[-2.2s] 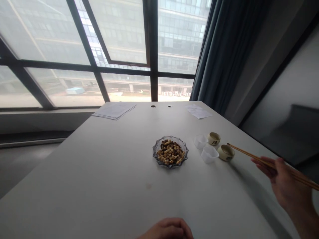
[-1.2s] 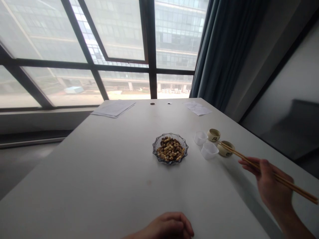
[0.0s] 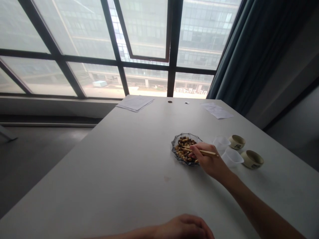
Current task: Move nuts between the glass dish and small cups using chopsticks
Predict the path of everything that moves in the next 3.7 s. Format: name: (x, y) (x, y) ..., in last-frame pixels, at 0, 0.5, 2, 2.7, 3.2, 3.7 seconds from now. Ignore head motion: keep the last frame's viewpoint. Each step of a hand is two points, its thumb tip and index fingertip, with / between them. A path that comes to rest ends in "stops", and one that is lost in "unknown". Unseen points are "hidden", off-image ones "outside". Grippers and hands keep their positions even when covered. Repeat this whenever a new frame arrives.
pair of wooden chopsticks: (199, 151) (200, 152) (292, 169) outside (259, 173) (207, 150)
right hand: (190, 146)/(190, 156) (192, 146)/(192, 157) (285, 155)/(269, 155) outside/(304, 184) (248, 162)/(236, 161) (202, 141)/(198, 147)

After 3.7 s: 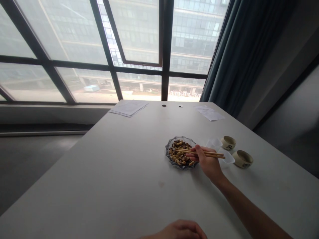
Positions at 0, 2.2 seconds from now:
pair of wooden chopsticks: (200, 153) (313, 197)
right hand: (194, 145)/(192, 150) (299, 180)/(284, 177)

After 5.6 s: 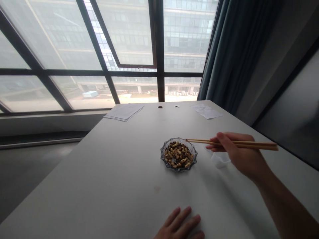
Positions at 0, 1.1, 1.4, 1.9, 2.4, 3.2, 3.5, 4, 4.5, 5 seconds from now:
pair of wooden chopsticks: (232, 143) (300, 187) (217, 167) (197, 164) (218, 159) (313, 193) (312, 195) (303, 192) (239, 172) (201, 163)
small dark nut: hidden hidden hidden hidden (178, 153) (246, 153) (246, 154) hidden hidden hidden
right hand: (215, 134)/(212, 140) (281, 171)/(268, 168) (206, 161)/(202, 170) (187, 158)/(185, 169) (212, 149)/(207, 155) (304, 176)/(289, 177) (303, 179)/(287, 178) (297, 178)/(281, 177) (229, 164)/(220, 165) (190, 156)/(188, 163)

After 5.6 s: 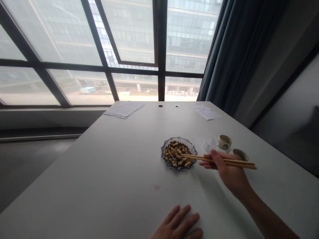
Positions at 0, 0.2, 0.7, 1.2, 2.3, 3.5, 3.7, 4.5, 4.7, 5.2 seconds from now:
pair of wooden chopsticks: (219, 161) (255, 164) (307, 191) (305, 194) (210, 170) (198, 160) (199, 159) (304, 187) (302, 191) (289, 188)
small dark nut: (181, 155) (202, 148) (245, 153) (243, 155) hidden hidden hidden hidden hidden hidden
right hand: (209, 151)/(205, 156) (248, 152)/(239, 156) (298, 176)/(286, 177) (294, 179)/(281, 178) (198, 168)/(196, 173) (187, 157)/(191, 169) (188, 154)/(189, 165) (298, 173)/(284, 174) (298, 177)/(284, 178) (286, 176)/(276, 177)

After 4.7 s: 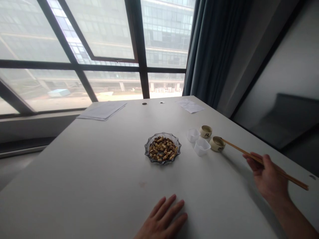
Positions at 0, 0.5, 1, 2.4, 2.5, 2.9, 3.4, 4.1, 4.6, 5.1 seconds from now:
pair of wooden chopsticks: (265, 164) (256, 163) (262, 166) (180, 153) (178, 151) (184, 151) (185, 154) (184, 156) (242, 148) (259, 162)
small dark nut: hidden hidden hidden hidden hidden hidden hidden hidden (195, 132) (217, 143)
right hand: (263, 154)/(253, 156) (254, 154)/(247, 156) (259, 155)/(249, 156) (168, 150)/(170, 159) (166, 148)/(169, 156) (173, 145)/(174, 153) (172, 149)/(174, 158) (172, 150)/(173, 159) (236, 137)/(229, 140) (254, 150)/(247, 154)

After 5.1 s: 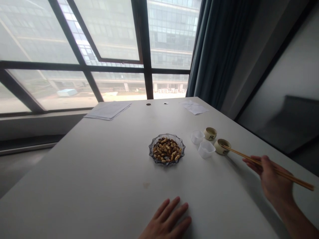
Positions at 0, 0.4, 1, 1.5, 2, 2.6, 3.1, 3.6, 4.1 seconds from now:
pair of wooden chopsticks: (267, 167) (273, 169) (258, 170) (190, 157) (190, 157) (190, 154) (251, 150) (274, 168) (279, 170)
small dark nut: hidden hidden hidden hidden hidden hidden (199, 136) (226, 146) hidden
right hand: (262, 155)/(254, 158) (267, 156)/(258, 159) (248, 159)/(239, 158) (182, 155)/(182, 163) (182, 155)/(181, 162) (184, 149)/(182, 153) (244, 139)/(235, 143) (267, 155)/(259, 159) (273, 158)/(264, 161)

